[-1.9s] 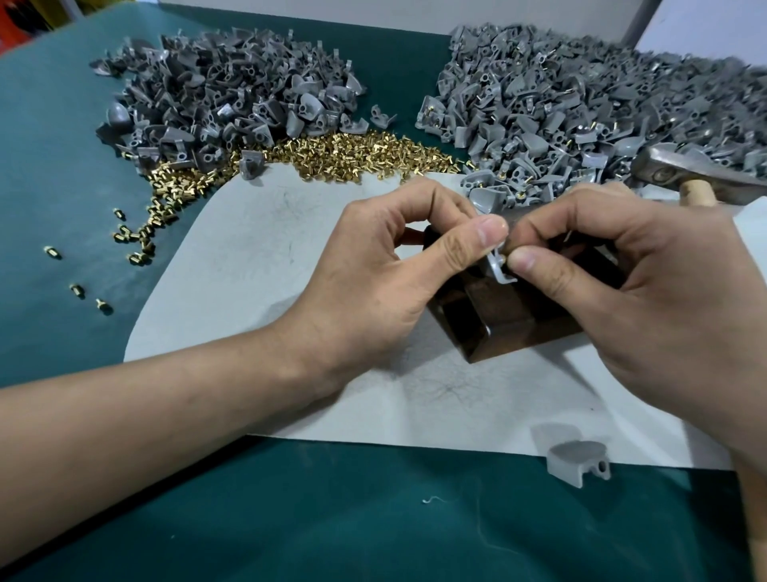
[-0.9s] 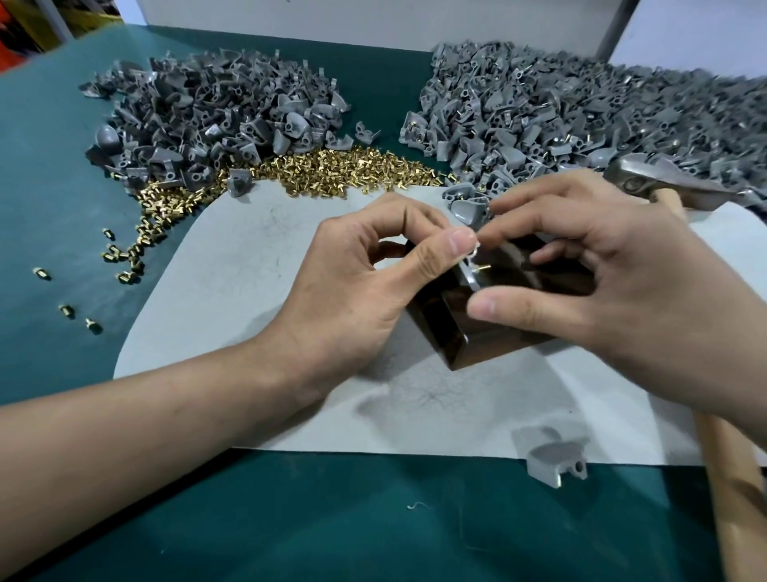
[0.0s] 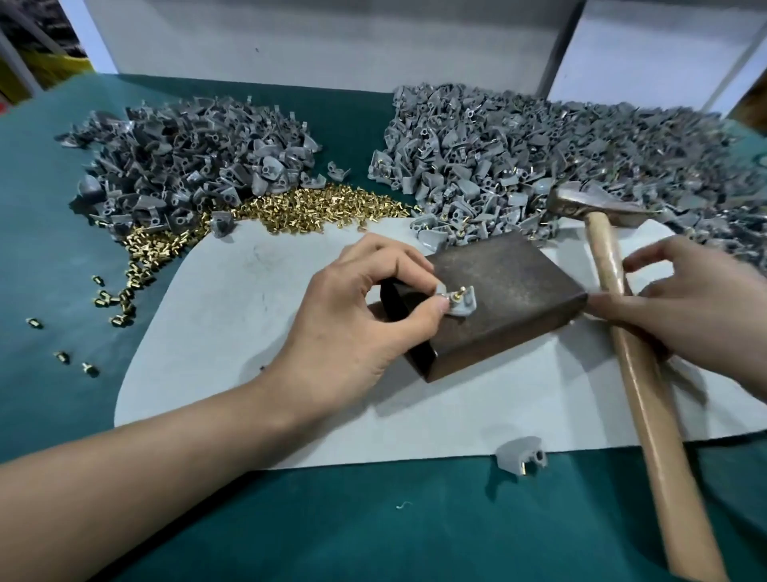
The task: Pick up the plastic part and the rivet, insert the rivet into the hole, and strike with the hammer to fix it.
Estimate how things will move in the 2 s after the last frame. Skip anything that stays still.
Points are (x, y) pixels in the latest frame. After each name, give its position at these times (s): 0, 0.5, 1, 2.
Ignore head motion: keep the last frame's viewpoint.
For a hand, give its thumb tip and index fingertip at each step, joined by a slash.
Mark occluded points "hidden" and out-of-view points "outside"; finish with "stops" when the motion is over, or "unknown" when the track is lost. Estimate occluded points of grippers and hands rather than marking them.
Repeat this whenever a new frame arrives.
wooden-handled hammer: (630, 342) (627, 281) (610, 288) (570, 306)
right hand: (564, 315)/(610, 295) (602, 307)/(614, 279) unknown

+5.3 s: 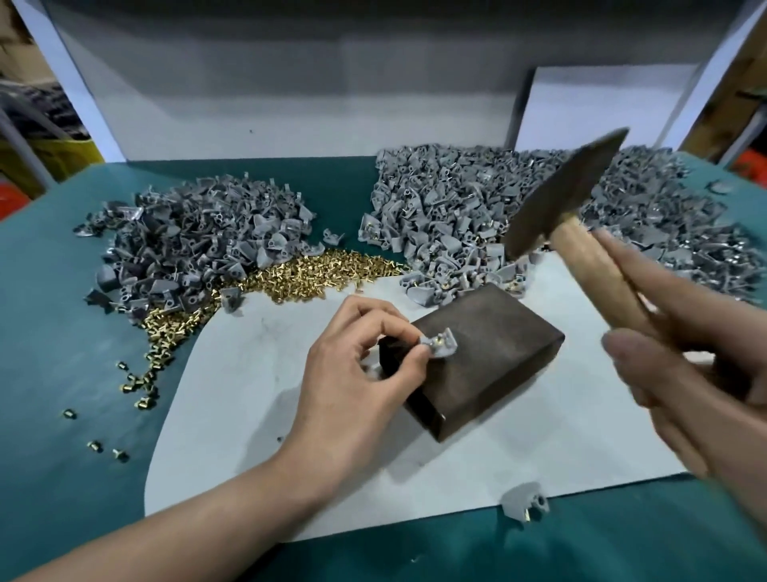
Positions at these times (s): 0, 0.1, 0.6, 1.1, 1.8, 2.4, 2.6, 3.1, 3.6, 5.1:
wooden-handled hammer: hidden hidden (614, 307) (599, 315) (619, 465) stops
gray plastic part: hidden hidden hidden (283, 246) (532, 353) (509, 345) (465, 335) (448, 334) (450, 342) (454, 349)
brass rivet: hidden hidden hidden hidden hidden hidden hidden hidden (322, 285) (456, 339)

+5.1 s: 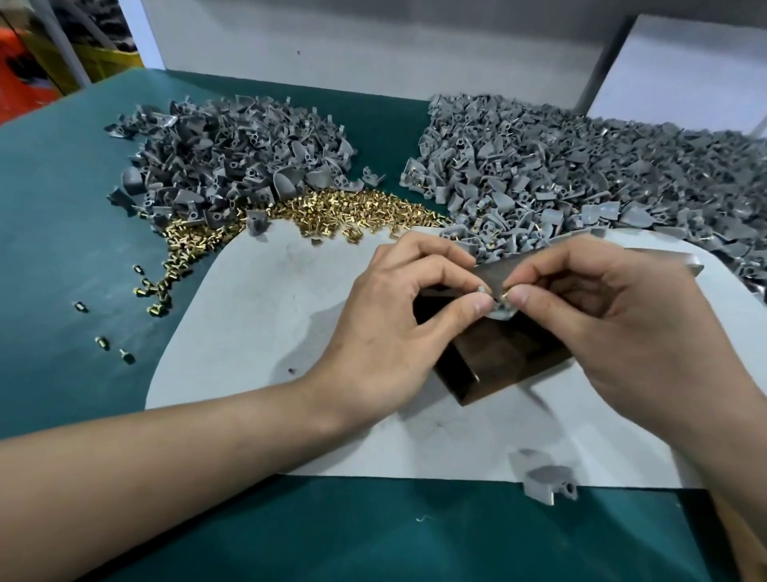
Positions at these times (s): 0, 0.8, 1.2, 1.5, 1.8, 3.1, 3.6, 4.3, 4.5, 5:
gray plastic part: (499, 308) (496, 318) (493, 321) stops
brass rivet: (503, 296) (500, 307) (497, 312) stops
left hand: (490, 297)/(493, 298) (499, 302)/(498, 307) (499, 289)/(492, 307) (499, 294)/(488, 312) (502, 295)/(491, 311) (510, 296)/(494, 316) (510, 296)/(489, 318) (506, 295)/(475, 323) (512, 295)/(479, 324) (503, 291)/(485, 316)
right hand: (501, 296)/(499, 282) (497, 313)/(492, 301) (495, 323)/(486, 299) (497, 323)/(496, 307) (506, 313)/(496, 302) (500, 322)/(498, 318) stops

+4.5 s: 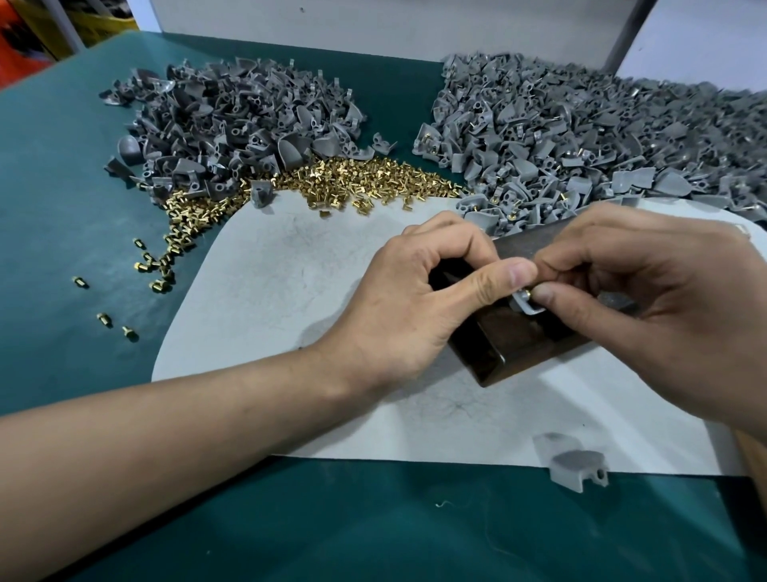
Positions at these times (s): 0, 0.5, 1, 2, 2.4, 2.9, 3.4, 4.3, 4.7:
wooden-handled hammer: (753, 456) (753, 456) (753, 456) (753, 456) (753, 456) (753, 456) (753, 456) (753, 456) outside
left hand: (545, 267)/(505, 299) (533, 263)/(512, 291) (538, 262)/(517, 292) (538, 269)/(511, 299) (538, 269)/(508, 301) (538, 272)/(509, 302) (533, 274)/(508, 301) (531, 297)/(522, 295) (520, 294)/(511, 290)
right hand: (525, 291)/(526, 295) (528, 292)/(527, 297) (526, 298)/(528, 303) (523, 297)/(520, 301) (519, 301)/(520, 304) (533, 301)/(525, 310) (525, 303)/(524, 311) (664, 298)/(736, 349) (737, 366)/(752, 390)

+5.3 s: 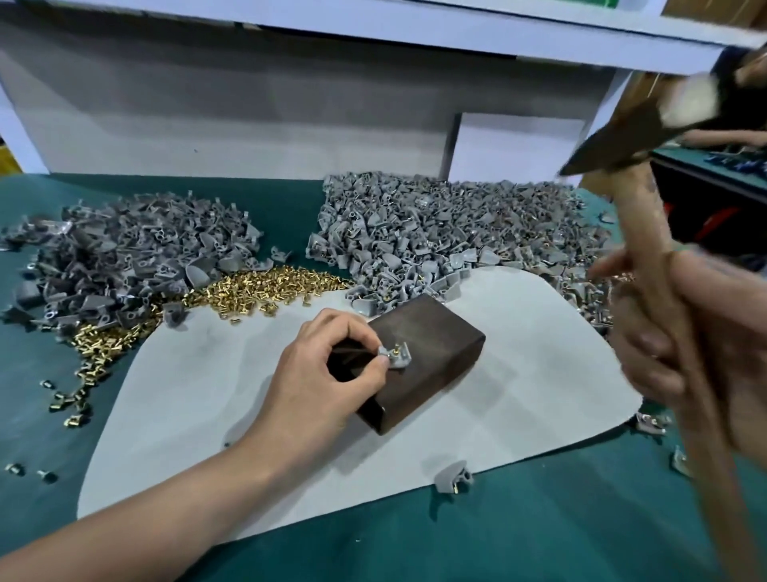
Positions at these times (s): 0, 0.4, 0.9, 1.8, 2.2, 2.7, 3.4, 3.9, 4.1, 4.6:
wooden-handled hammer: (657, 270) (500, 328) (476, 341) (462, 323) (460, 328) (447, 344) (436, 353) hidden hidden hidden
right hand: (674, 245)/(586, 266) (498, 350)/(469, 321) (486, 363)/(427, 280) (456, 354)/(416, 262) (457, 355)/(419, 268) (457, 371)/(413, 280) (466, 364)/(413, 281) unknown

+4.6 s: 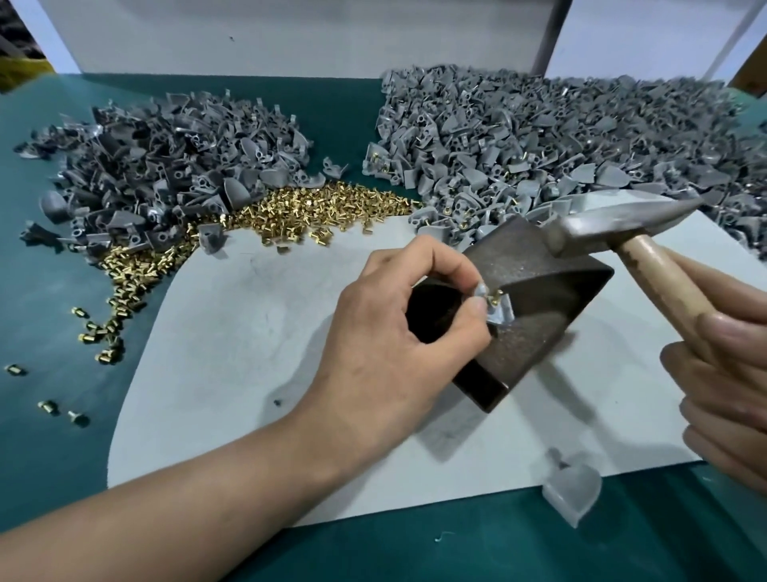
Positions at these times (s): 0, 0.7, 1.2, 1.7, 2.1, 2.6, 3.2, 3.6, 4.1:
wooden-handled hammer: hidden hidden hidden hidden (678, 344) (709, 323) (703, 329) (690, 330) (692, 326)
gray plastic part: hidden hidden hidden hidden (483, 297) (492, 300) (492, 298) (492, 300) (497, 308)

